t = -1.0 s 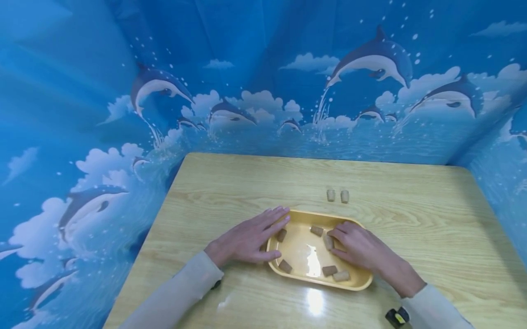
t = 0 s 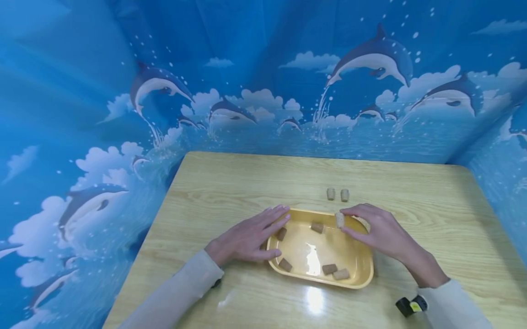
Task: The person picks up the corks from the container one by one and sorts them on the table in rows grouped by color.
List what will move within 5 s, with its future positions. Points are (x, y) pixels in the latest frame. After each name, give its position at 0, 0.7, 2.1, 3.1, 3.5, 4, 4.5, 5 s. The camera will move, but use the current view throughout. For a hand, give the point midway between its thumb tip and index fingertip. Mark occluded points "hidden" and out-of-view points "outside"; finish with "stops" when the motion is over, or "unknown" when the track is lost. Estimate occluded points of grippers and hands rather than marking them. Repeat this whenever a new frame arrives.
light tan cork: (339, 219) (355, 204) (361, 195) stops
right hand: (342, 223) (357, 207) (363, 196) stops

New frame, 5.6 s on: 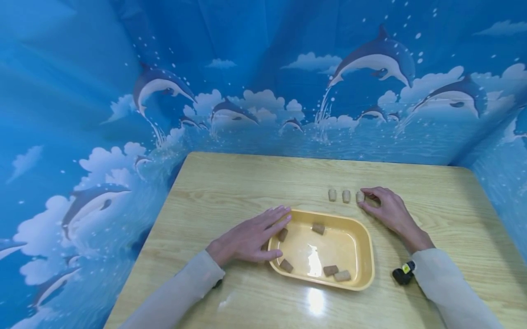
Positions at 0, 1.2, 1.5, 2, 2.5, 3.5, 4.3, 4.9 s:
right hand: (360, 197) (366, 198) (368, 200) (363, 208) (355, 219) (341, 252) (336, 272) (335, 278)

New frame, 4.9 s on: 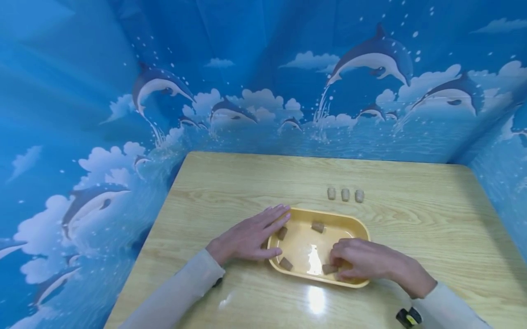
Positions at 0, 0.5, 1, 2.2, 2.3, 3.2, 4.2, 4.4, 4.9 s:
light tan cork: (340, 273) (339, 272) hidden (328, 243) (327, 243) (328, 245) (340, 229) (347, 223) (361, 208)
dark brown cork: (329, 269) (328, 269) (323, 253) (324, 261) (326, 266) stops
right hand: (334, 276) (333, 276) (327, 248) (328, 246) (326, 243) (326, 246) (340, 232) (347, 225) (363, 212)

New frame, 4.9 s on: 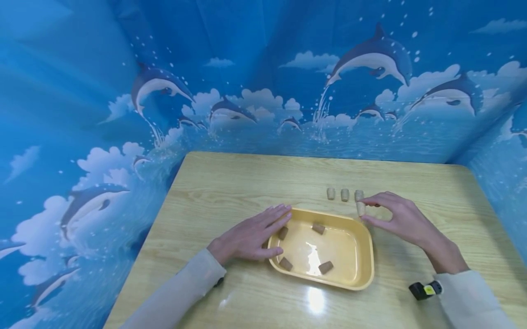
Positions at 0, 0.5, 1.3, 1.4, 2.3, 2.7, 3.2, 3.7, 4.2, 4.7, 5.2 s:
light tan cork: (361, 208) (368, 203) (372, 196) stops
right hand: (362, 212) (370, 206) (375, 198) (375, 197) (375, 196) (373, 196) (374, 196) (373, 196) (375, 194) (367, 196) (344, 215)

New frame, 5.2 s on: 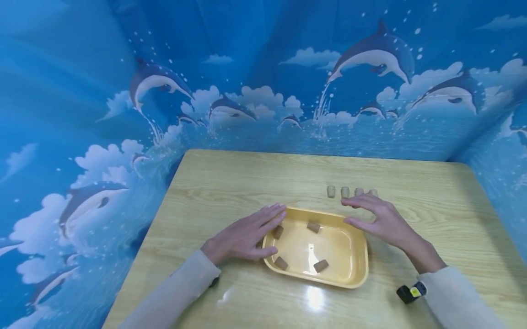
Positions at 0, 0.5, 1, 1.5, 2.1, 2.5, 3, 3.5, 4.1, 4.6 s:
dark brown cork: (320, 266) (320, 266) (320, 266) (317, 264) (313, 258) (313, 258) (314, 248) (325, 214) (333, 205) (333, 206)
right hand: (345, 213) (320, 244) (309, 262) (308, 268) (306, 260) (312, 260) (313, 250) (328, 216) (336, 205) (336, 207)

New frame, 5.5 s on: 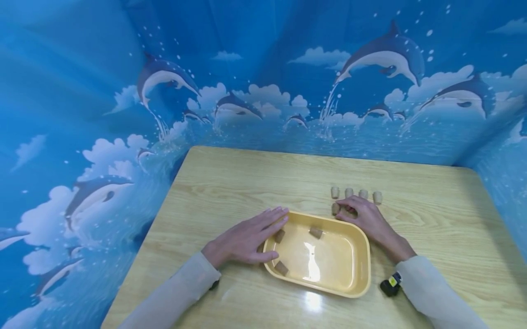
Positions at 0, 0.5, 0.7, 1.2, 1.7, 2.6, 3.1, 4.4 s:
right hand: (337, 209) (337, 209) (337, 209) (337, 209) (342, 208) (323, 226) (300, 248) (284, 269)

